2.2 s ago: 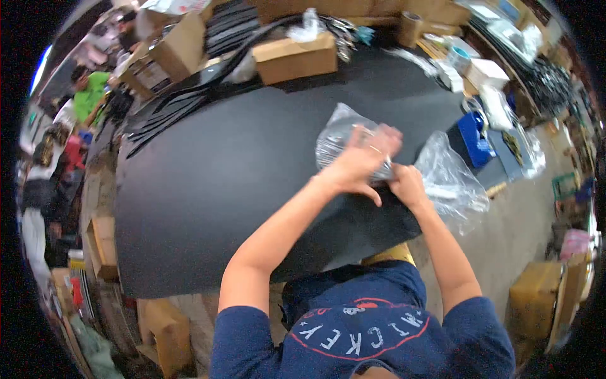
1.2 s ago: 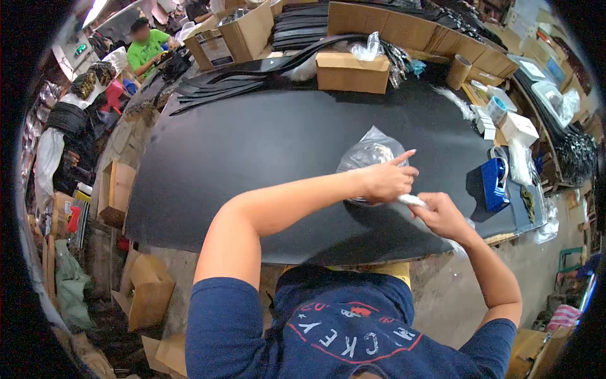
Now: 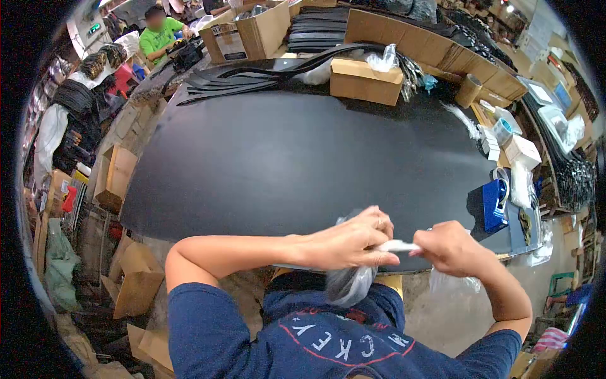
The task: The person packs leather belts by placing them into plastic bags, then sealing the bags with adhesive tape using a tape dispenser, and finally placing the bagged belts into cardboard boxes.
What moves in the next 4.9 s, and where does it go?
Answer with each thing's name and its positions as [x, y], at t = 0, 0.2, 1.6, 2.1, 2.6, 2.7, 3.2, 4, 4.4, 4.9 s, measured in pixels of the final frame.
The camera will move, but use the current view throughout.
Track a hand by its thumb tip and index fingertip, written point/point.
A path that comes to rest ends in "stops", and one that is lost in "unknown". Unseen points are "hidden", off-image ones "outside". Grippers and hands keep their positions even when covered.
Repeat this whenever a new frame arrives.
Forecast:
clear plastic bag of coiled black belts: [352, 268] [375, 255] [495, 251] [509, 198] [406, 151] [433, 145] [317, 212] [328, 189] [336, 201] [337, 196]
left hand: [393, 259]/[380, 257] [387, 250]/[384, 235] [499, 177]/[500, 173] [516, 163]/[525, 159] [423, 121]/[430, 116] [436, 130]/[440, 124] [341, 160]/[343, 158] [307, 151]/[311, 148] [323, 158]/[323, 157] [327, 167]/[327, 163]
right hand: [417, 253]/[423, 247] [431, 234]/[438, 237] [475, 176]/[468, 184] [445, 194]/[435, 211] [437, 205]/[428, 217] [389, 182]/[387, 198] [421, 154]/[392, 157] [361, 124]/[351, 110] [338, 163]/[337, 156] [336, 180]/[335, 168]

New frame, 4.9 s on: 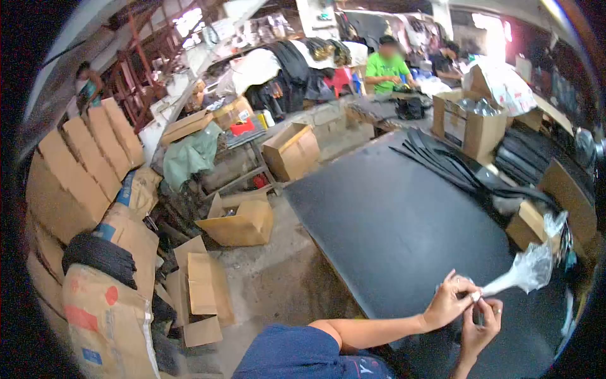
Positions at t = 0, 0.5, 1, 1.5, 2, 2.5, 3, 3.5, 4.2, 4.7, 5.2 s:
clear plastic bag of coiled black belts: [464, 317] [466, 303] [467, 306] [469, 310] [468, 302] [459, 296] [457, 298] [463, 298] [474, 285] [477, 276] [474, 278]
left hand: [475, 295]/[476, 292] [475, 290]/[475, 287] [475, 290]/[476, 291] [466, 287]/[468, 284] [467, 284]/[471, 281] [462, 296]/[465, 291] [459, 298]/[461, 293] [468, 288]/[469, 286] [470, 283]/[472, 278] [470, 276]/[475, 269] [462, 278]/[473, 270]
right hand: [472, 306]/[479, 299] [471, 299]/[479, 297] [470, 301]/[480, 296] [466, 296]/[472, 298] [469, 293]/[475, 293] [468, 299]/[474, 297] [466, 300]/[471, 295] [472, 294]/[479, 288] [473, 285]/[476, 282] [477, 273]/[482, 273] [478, 271]/[482, 275]

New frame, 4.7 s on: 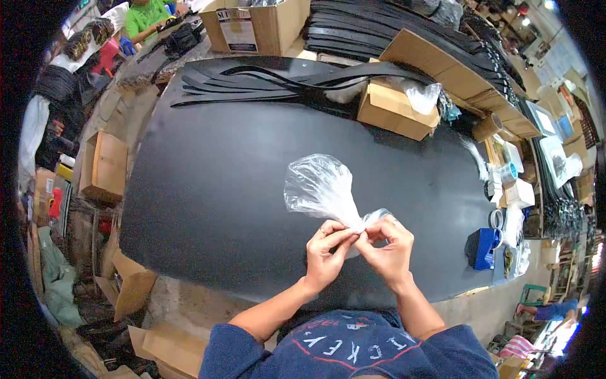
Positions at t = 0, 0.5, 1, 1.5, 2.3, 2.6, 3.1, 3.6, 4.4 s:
clear plastic bag of coiled black belts: [365, 237] [363, 244] [371, 246] [371, 243] [381, 281] [382, 289] [358, 251] [377, 226] [324, 233]
left hand: [355, 238]/[356, 230] [348, 249]/[356, 236] [365, 240]/[381, 228] [369, 232]/[370, 227] [389, 267]/[393, 264] [391, 264]/[392, 262] [367, 249]/[366, 243] [376, 237]/[374, 231] [327, 216]/[322, 197]
right hand: [363, 234]/[369, 233] [363, 236]/[371, 236] [373, 234]/[379, 233] [376, 223]/[376, 227] [401, 266]/[395, 274] [410, 265]/[404, 270] [381, 238]/[383, 241] [391, 224]/[394, 228] [332, 216]/[334, 214]

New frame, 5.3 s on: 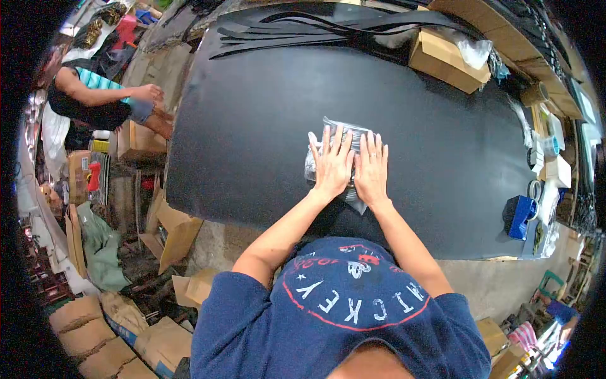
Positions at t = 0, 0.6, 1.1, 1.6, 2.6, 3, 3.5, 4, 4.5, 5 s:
left hand: [352, 153]/[349, 133] [354, 155]/[348, 131] [351, 165]/[346, 157] [351, 161]/[349, 158] [350, 160]/[347, 157] [351, 159]/[348, 158] [357, 169]/[347, 140] [358, 180]/[341, 141] [353, 183]/[337, 145] [263, 243]/[263, 241]
right hand: [356, 156]/[365, 136] [358, 156]/[364, 138] [361, 167]/[361, 159] [359, 164]/[362, 160] [355, 165]/[359, 163] [356, 161]/[360, 159] [363, 164]/[356, 146] [359, 140]/[370, 119] [361, 139]/[364, 122] [362, 145]/[369, 131]

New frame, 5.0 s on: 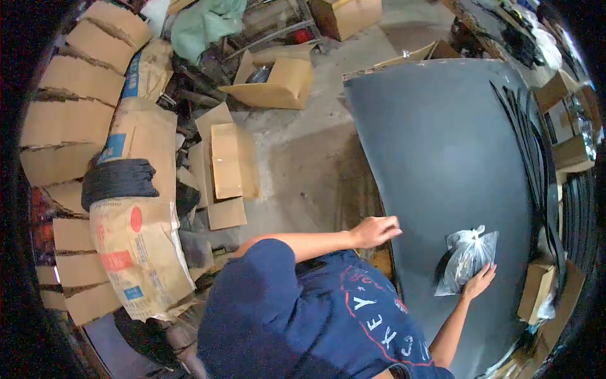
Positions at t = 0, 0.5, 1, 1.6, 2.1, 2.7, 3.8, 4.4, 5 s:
clear plastic bag of coiled black belts: [467, 260] [467, 260] [464, 260] [408, 273] [232, 218] [239, 166] [222, 106] [226, 130] [239, 160]
left hand: [398, 232]/[395, 227] [377, 240]/[368, 238] [389, 266]/[384, 263] [406, 281]/[409, 245] [283, 216]/[303, 205] [287, 183]/[298, 187] [267, 140]/[277, 142] [257, 152]/[267, 160] [263, 180]/[270, 190]
right hand: [487, 264]/[494, 262] [487, 266]/[491, 267] [484, 271]/[486, 274] [457, 292]/[458, 295] [359, 212]/[361, 213] [390, 160]/[399, 164] [403, 110]/[402, 115] [368, 104]/[375, 110] [384, 127]/[391, 137]

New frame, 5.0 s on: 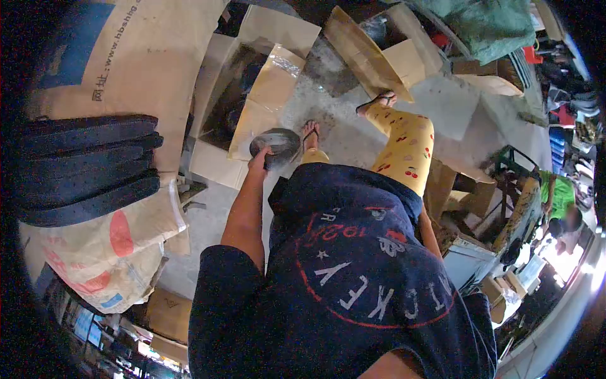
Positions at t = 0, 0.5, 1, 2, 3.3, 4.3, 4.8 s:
clear plastic bag of coiled black belts: [276, 148] [271, 145] [369, 99] [447, 72] [452, 68] hidden hidden
left hand: [268, 148]/[264, 152] [266, 147]/[257, 147] [317, 100]/[315, 103] [399, 57]/[394, 58] [437, 149]/[446, 134] [541, 333]/[546, 340] [524, 335]/[529, 335]
right hand: [406, 193]/[403, 194] [405, 192]/[402, 192] [389, 182]/[387, 179] [380, 152]/[377, 162] [380, 154]/[369, 162] [367, 219]/[361, 215] [376, 212]/[369, 208]

